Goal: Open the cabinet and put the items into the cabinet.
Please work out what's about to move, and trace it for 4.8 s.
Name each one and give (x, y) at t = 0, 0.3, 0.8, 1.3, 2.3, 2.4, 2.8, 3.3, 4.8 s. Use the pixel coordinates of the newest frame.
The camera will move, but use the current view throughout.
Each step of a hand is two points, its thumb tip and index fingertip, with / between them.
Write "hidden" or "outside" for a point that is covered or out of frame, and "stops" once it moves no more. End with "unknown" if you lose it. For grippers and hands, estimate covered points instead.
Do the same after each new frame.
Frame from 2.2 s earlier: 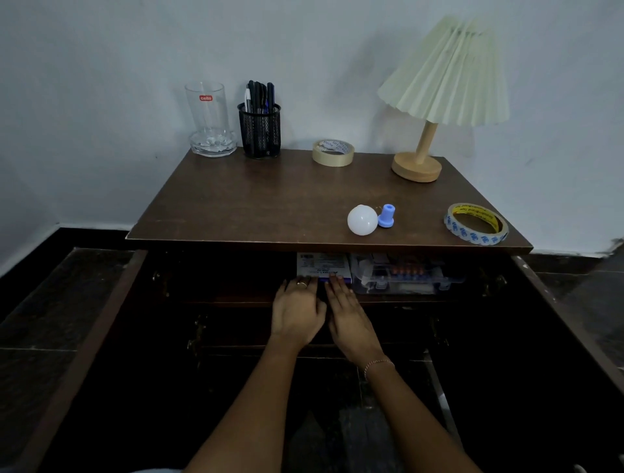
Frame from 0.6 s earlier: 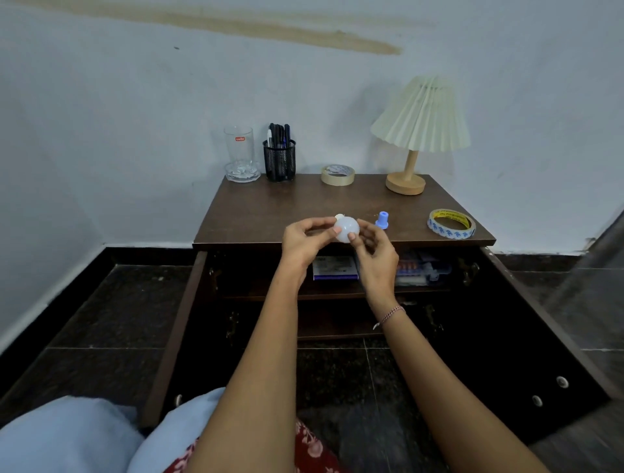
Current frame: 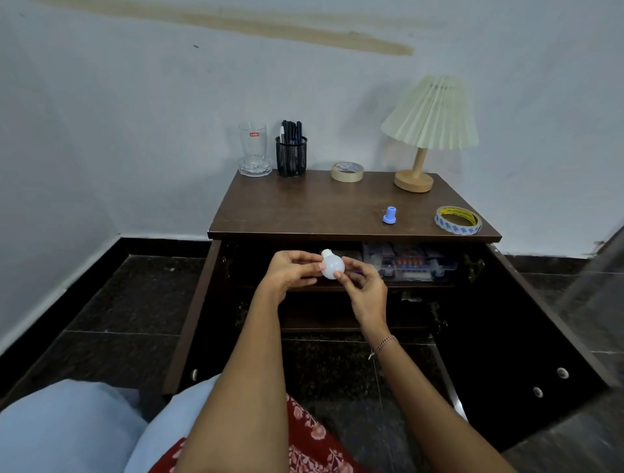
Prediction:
white light bulb: (331, 265) (319, 272) (311, 266) stops
small blue plastic cap: (390, 216) (390, 216) (390, 216) (390, 216) (390, 216) (390, 216) (390, 216) (390, 216) (313, 259)
left hand: (325, 266)/(323, 260) (311, 276)/(310, 270) (310, 271)/(305, 265) (308, 270)/(302, 263) (320, 242)/(323, 255) (323, 233)/(323, 250) (347, 205)/(353, 198) (380, 211)/(381, 208) (310, 257)/(310, 251)
right hand: (335, 273)/(342, 259) (322, 279)/(327, 268) (316, 276)/(319, 263) (318, 275)/(321, 260) (340, 258)/(335, 248) (347, 251)/(339, 241) (380, 219)/(373, 204) (397, 221)/(407, 202) (314, 262)/(313, 246)

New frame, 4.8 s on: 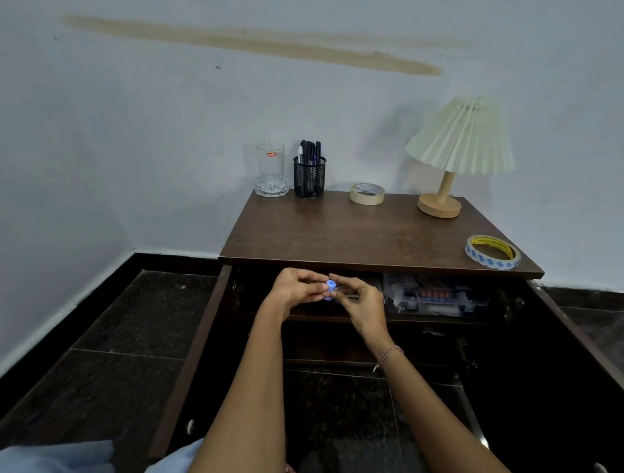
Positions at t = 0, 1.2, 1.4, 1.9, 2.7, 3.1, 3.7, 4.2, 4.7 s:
small blue plastic cap: (330, 290) (315, 300) stops
blue-patterned tape roll with yellow core: (492, 253) (492, 253) (492, 253) (492, 253) (492, 253) (494, 252) (490, 251) (471, 242) (390, 256)
left hand: (326, 288)/(327, 281) (309, 298)/(317, 296) (305, 299)/(308, 297) (323, 287)/(327, 289) (459, 243)/(461, 244) (481, 243)/(465, 242) (467, 250)/(456, 242) (448, 246)/(439, 242) (369, 264)/(366, 258)
right hand: (331, 294)/(330, 276) (322, 309)/(321, 295) (323, 310)/(322, 297) (356, 305)/(350, 293) (502, 250)/(493, 238) (522, 258)/(533, 246) (519, 257)/(521, 248) (490, 254)/(505, 248) (411, 269)/(415, 261)

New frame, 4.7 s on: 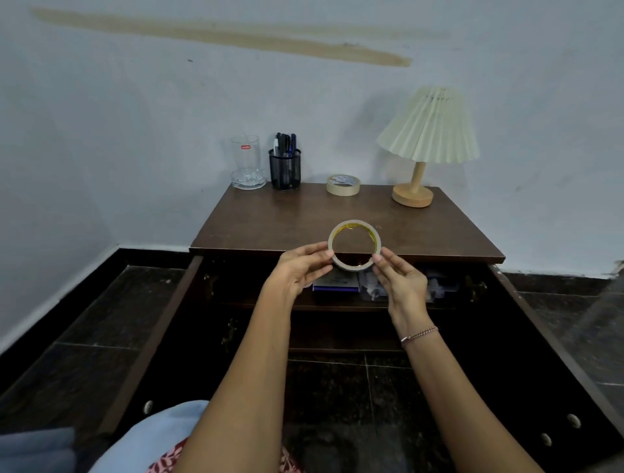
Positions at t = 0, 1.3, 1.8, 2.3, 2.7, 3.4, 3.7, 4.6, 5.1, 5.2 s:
blue-patterned tape roll with yellow core: (354, 245) (260, 296) (262, 294) (262, 280) (271, 275) stops
left hand: (333, 254)/(332, 247) (253, 314)/(247, 308) (246, 305)/(247, 304) (249, 289)/(254, 288) (260, 284)/(267, 283) (251, 279)/(258, 271) (249, 278)/(260, 268) (299, 191)/(308, 187) (326, 181)/(330, 187) (325, 176)/(326, 185)
right hand: (373, 257)/(378, 249) (274, 314)/(280, 299) (270, 324)/(265, 306) (254, 301)/(249, 293) (266, 294)/(265, 286) (282, 294)/(278, 269) (306, 277)/(300, 251) (372, 199)/(375, 182) (365, 203)/(370, 192) (364, 203)/(370, 191)

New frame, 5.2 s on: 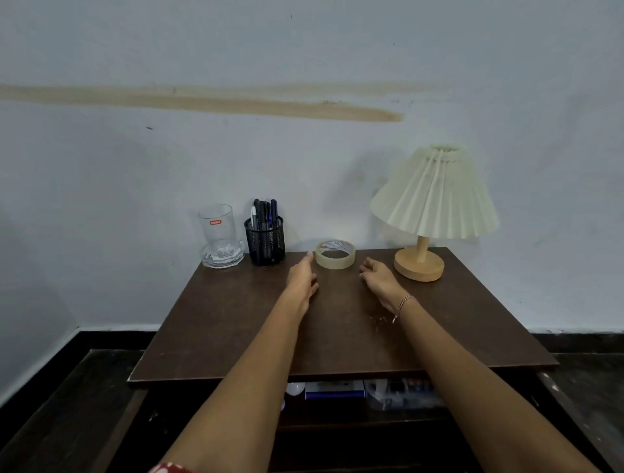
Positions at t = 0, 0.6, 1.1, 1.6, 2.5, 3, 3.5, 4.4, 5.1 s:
beige tape roll: (334, 255) (333, 253) (330, 266) (315, 286) (249, 408) (240, 430) (230, 421) (228, 402) (231, 393)
left hand: (313, 254)/(316, 261) (319, 246)/(318, 250) (316, 254)/(316, 260) (294, 293)/(286, 291) (229, 459)/(217, 426) (233, 471)/(226, 459) (222, 445)/(222, 440) (218, 434)/(218, 414) (229, 424)/(230, 408)
right hand: (363, 280)/(369, 261) (354, 261)/(352, 249) (341, 263)/(348, 260) (333, 292)/(343, 282) (275, 413)/(281, 394) (268, 424)/(268, 407) (248, 453)/(245, 421) (214, 450)/(220, 430) (223, 455)/(233, 417)

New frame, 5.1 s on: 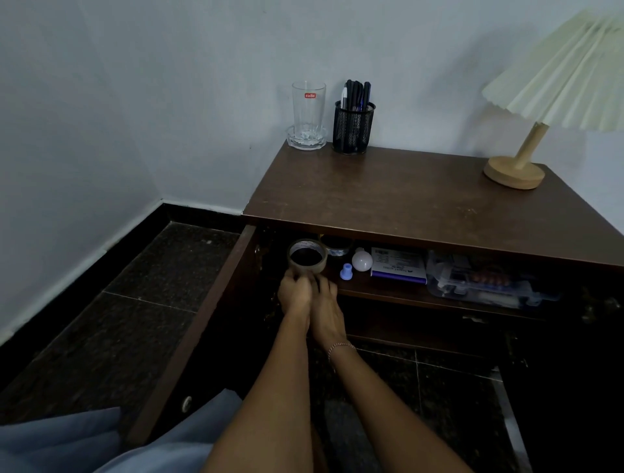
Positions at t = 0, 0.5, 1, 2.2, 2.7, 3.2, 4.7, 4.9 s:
brown wooden cabinet door: (212, 339) (212, 339) (212, 339) (201, 361) (213, 357) (248, 391) (325, 325) (329, 317)
brown wooden cabinet door: (600, 395) (600, 395) (600, 395) (586, 394) (582, 395) (546, 386) (513, 343) (510, 338)
left hand: (308, 277)/(307, 267) (321, 279)/(311, 257) (333, 329)/(312, 282) (258, 352)/(211, 300) (250, 353)/(213, 305) (254, 358)/(235, 346) (379, 318)/(398, 335) (391, 316)/(403, 325)
right hand: (302, 298)/(310, 274) (330, 309)/(331, 270) (341, 333)/(356, 286) outside outside outside (490, 349)/(473, 363) (475, 333)/(463, 346)

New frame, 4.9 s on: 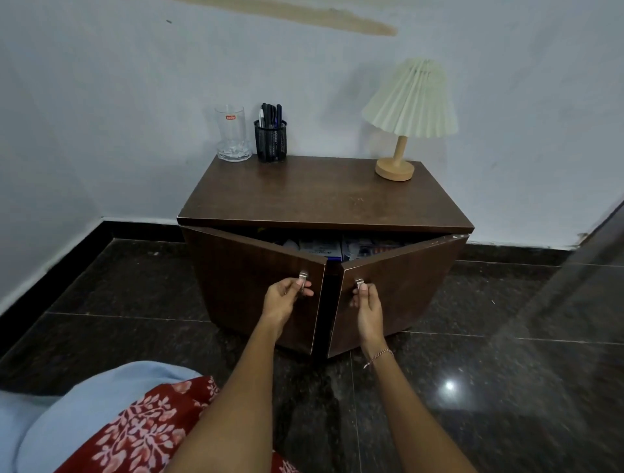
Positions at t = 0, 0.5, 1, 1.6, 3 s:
brown wooden cabinet door: (255, 288) (257, 277) (259, 271) stops
brown wooden cabinet door: (400, 291) (391, 279) (390, 274) (389, 270) (389, 275)
left hand: (302, 281)/(312, 286) (307, 266)/(315, 270) (308, 256)/(316, 261) (308, 251)/(316, 255) (314, 238)/(299, 222)
right hand: (363, 285)/(354, 294) (353, 267)/(341, 276) (349, 258)/(337, 266) (347, 253)/(335, 260) (333, 245)/(334, 238)

